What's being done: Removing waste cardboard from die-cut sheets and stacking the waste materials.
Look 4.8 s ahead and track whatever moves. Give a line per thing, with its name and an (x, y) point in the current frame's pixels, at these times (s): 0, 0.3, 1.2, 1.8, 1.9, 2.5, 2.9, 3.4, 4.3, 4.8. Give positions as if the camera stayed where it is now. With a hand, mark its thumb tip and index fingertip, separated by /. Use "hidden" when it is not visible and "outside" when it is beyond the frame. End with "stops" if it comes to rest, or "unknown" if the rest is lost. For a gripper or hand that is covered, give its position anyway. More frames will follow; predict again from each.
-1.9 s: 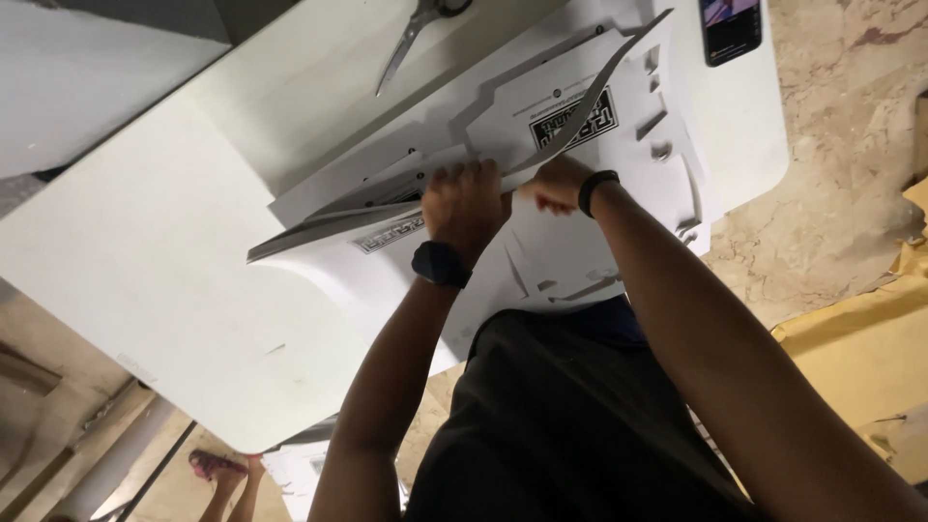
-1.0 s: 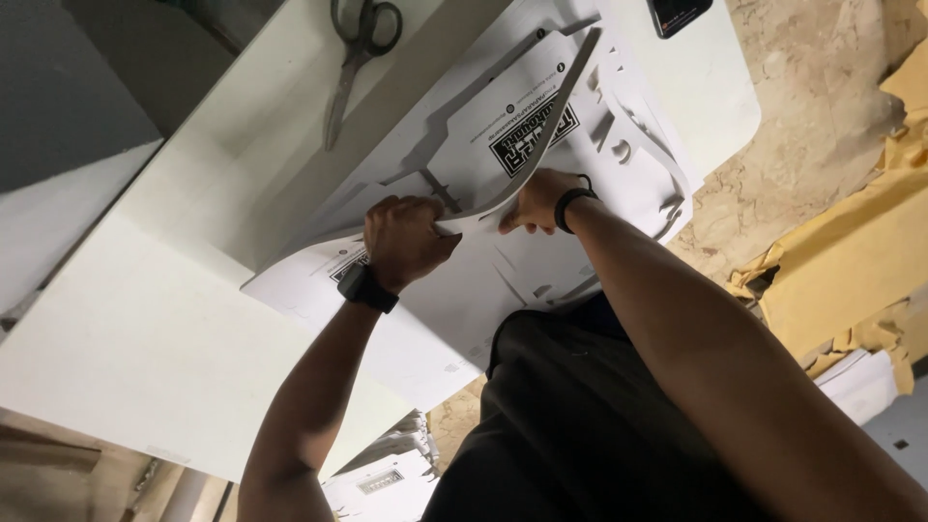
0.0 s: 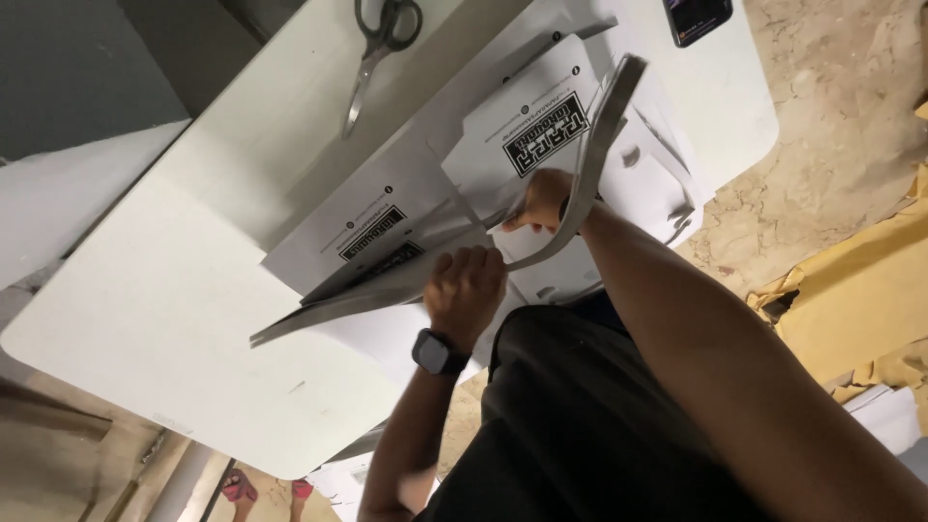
batch of white die-cut cardboard sheets: (457, 268) (472, 265) (497, 285) (490, 283) (488, 277) (486, 240) (473, 239) (497, 280) (491, 244) (481, 233)
left hand: (491, 256)/(490, 275) (465, 255)/(467, 265) (526, 289)/(532, 304) (518, 290)/(520, 307) (505, 289)/(509, 301) (485, 250)/(434, 221) (520, 345)/(524, 349) (526, 344)/(539, 337) (524, 337)/(539, 332) (430, 405)/(446, 402)
right hand: (501, 228)/(535, 229) (510, 221)/(538, 237) (499, 221)/(536, 227) (522, 249)/(546, 252) (521, 245)/(546, 251) (510, 250)/(545, 255) (514, 259)/(546, 256) (560, 294)/(587, 291) (519, 246)/(545, 251) (514, 260)/(542, 261)

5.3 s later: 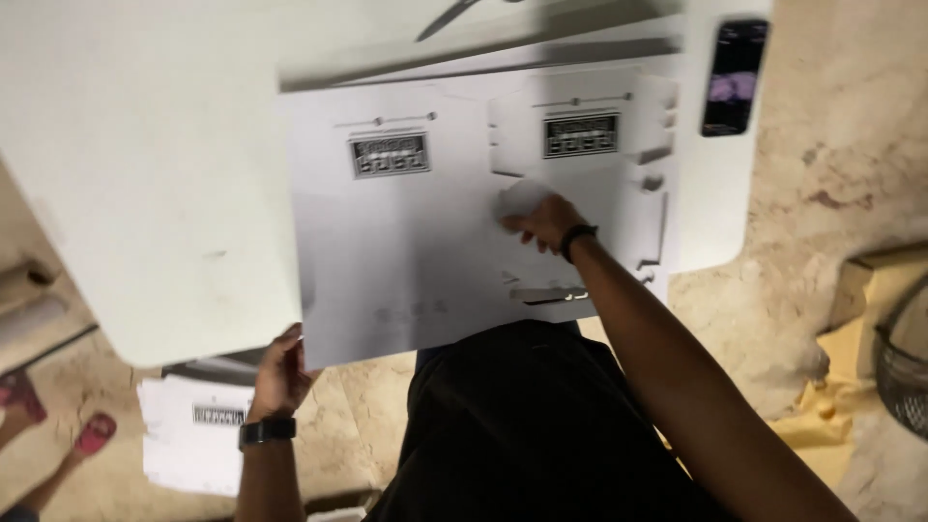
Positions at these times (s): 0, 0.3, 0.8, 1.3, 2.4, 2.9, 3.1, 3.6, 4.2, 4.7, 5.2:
batch of white die-cut cardboard sheets: (486, 203) (479, 203) (480, 218) (538, 232) (538, 281) (477, 217) (480, 216) (483, 217) (492, 215) (562, 260) (527, 254)
bundle of white printed box blanks: (583, 181) (583, 181) (583, 181) (583, 181) (583, 181) (583, 181) (583, 181) (583, 181) (583, 181) (576, 186) (839, 238)
left hand: (298, 330)/(310, 324) (305, 280)/(313, 288) (381, 302)/(377, 333) (516, 399)/(492, 420) (484, 461)/(462, 489) (331, 255)/(318, 258) (319, 252)/(268, 247) (633, 330)/(642, 290) (637, 324)/(629, 299) (655, 351)/(650, 321) (657, 342)/(653, 306)
right hand: (505, 224)/(523, 228) (511, 222)/(528, 217) (509, 224)/(534, 238) (532, 227)/(534, 248) (511, 220)/(518, 219) (612, 237)/(615, 238) (657, 274)/(691, 268) (660, 285)/(682, 277) (690, 279)/(668, 278) (628, 275)/(611, 276) (896, 293)/(898, 294)

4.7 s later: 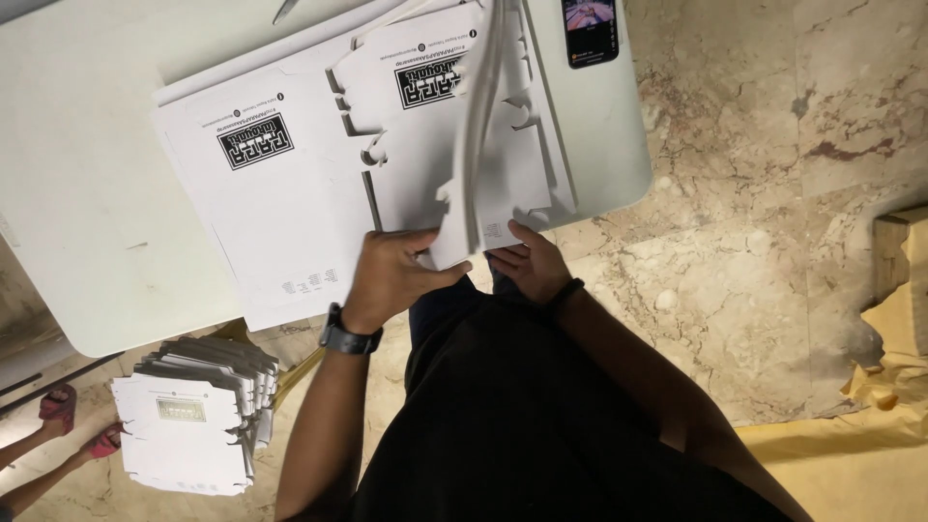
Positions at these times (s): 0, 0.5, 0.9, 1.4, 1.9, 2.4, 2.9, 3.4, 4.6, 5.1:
batch of white die-cut cardboard sheets: (355, 181) (332, 183) (336, 184) (208, 294) (208, 294) (208, 294) (208, 294) (267, 195) (366, 138) (337, 129)
bundle of white printed box blanks: (442, 138) (690, 137) (800, 166) (339, 261) (97, 512) (159, 468) (200, 409) (197, 421) stops
left hand: (469, 269)/(458, 237) (487, 266)/(474, 226) (536, 224)/(557, 206) (260, 354)/(267, 325) outside (90, 512)/(105, 510) (125, 448)/(92, 453) (213, 334)/(193, 325) (264, 164)/(213, 172) (191, 173)/(187, 181)
right hand: (506, 220)/(508, 231) (772, 192)/(774, 192) (885, 271)/(840, 269) (426, 291)/(401, 246) (278, 361)/(282, 340) (250, 389)/(265, 369) (298, 367)/(310, 351) (345, 269)/(349, 262) (362, 93)/(383, 78) (361, 106)/(380, 98)

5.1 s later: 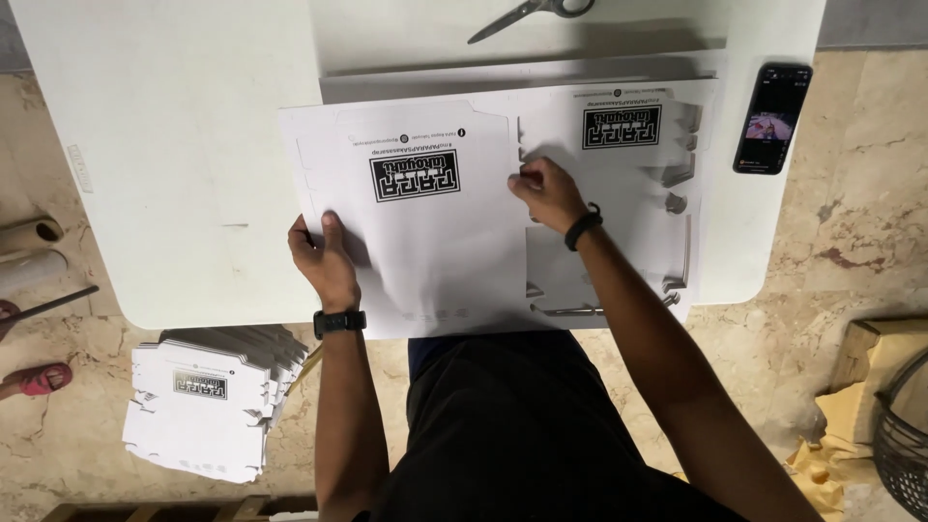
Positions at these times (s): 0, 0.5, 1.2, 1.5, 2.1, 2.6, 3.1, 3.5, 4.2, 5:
batch of white die-cut cardboard sheets: (500, 210) (511, 216) (516, 207) (513, 206) (513, 205) (513, 199) (513, 200) (513, 194) (507, 199) (485, 201)
left hand: (328, 211)/(314, 213) (506, 180)/(438, 108) (506, 180)/(435, 103) (502, 178)/(430, 102) (505, 182)/(432, 100) (491, 174)/(428, 98) (492, 129)/(396, 121) (497, 128)/(397, 119) (497, 132)/(397, 120) (480, 170)/(420, 125)
right hand: (510, 178)/(522, 168) (509, 183)/(518, 190) (499, 185)/(521, 206) (503, 185)/(517, 201) (505, 159)/(514, 163) (499, 164)/(511, 177) (511, 124)/(523, 140) (500, 126)/(513, 140) (484, 114)/(506, 166) (452, 137)/(466, 170)

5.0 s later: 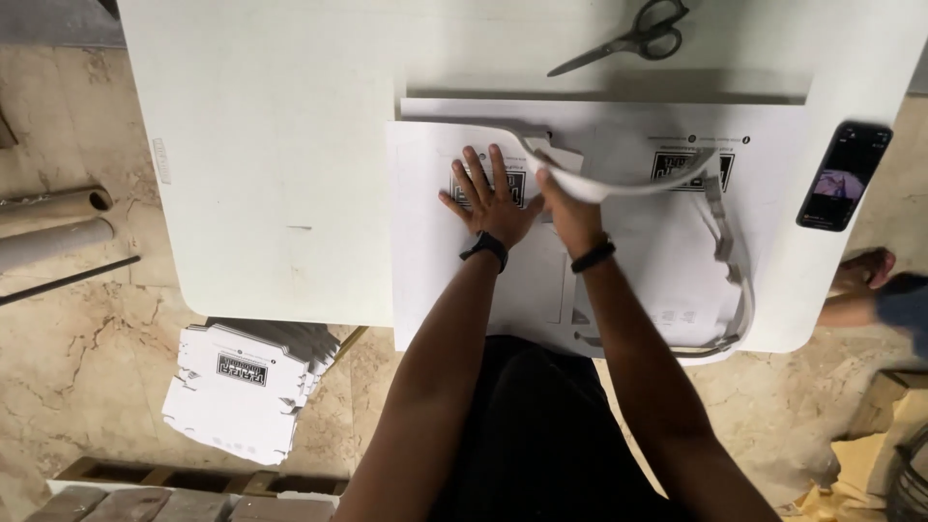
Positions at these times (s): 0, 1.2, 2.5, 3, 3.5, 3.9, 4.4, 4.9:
left hand: (547, 196)/(492, 147) (404, 147)/(392, 143) (414, 183)/(388, 180) (405, 204)/(391, 201) (408, 214)/(386, 214) (412, 262)/(393, 267) (414, 274)/(392, 276) (411, 288)/(391, 289)
right hand: (534, 169)/(541, 201) (588, 137)/(579, 162) (431, 167)/(431, 197) (406, 215)/(425, 236) (404, 208)/(420, 231) (418, 244)/(425, 266) (407, 296)/(420, 310) (404, 299)/(419, 311)

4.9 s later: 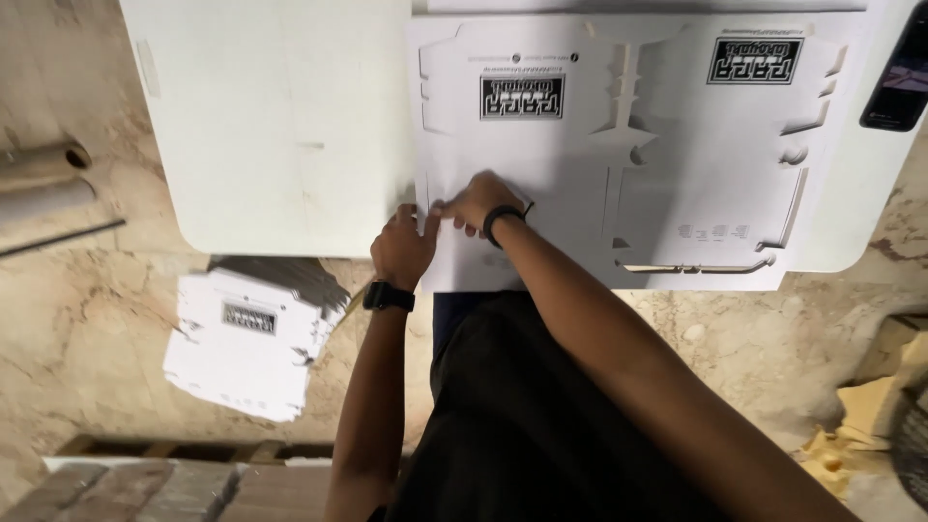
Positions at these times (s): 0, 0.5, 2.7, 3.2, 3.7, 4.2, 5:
batch of white die-cut cardboard sheets: (616, 152) (601, 174) (559, 156) (602, 164) (604, 160) (606, 158) (601, 149)
left hand: (440, 209)/(416, 215) (476, 262)/(470, 267) (447, 246)/(438, 261) (464, 250)/(453, 262) (521, 246)/(504, 257) (527, 254)/(520, 271) (527, 258)/(511, 268)
right hand: (438, 212)/(455, 226) (458, 229)/(471, 237) (489, 266)/(507, 275) (481, 264)/(497, 265) (533, 245)/(526, 201) (538, 245)/(515, 172) (541, 256)/(510, 173)

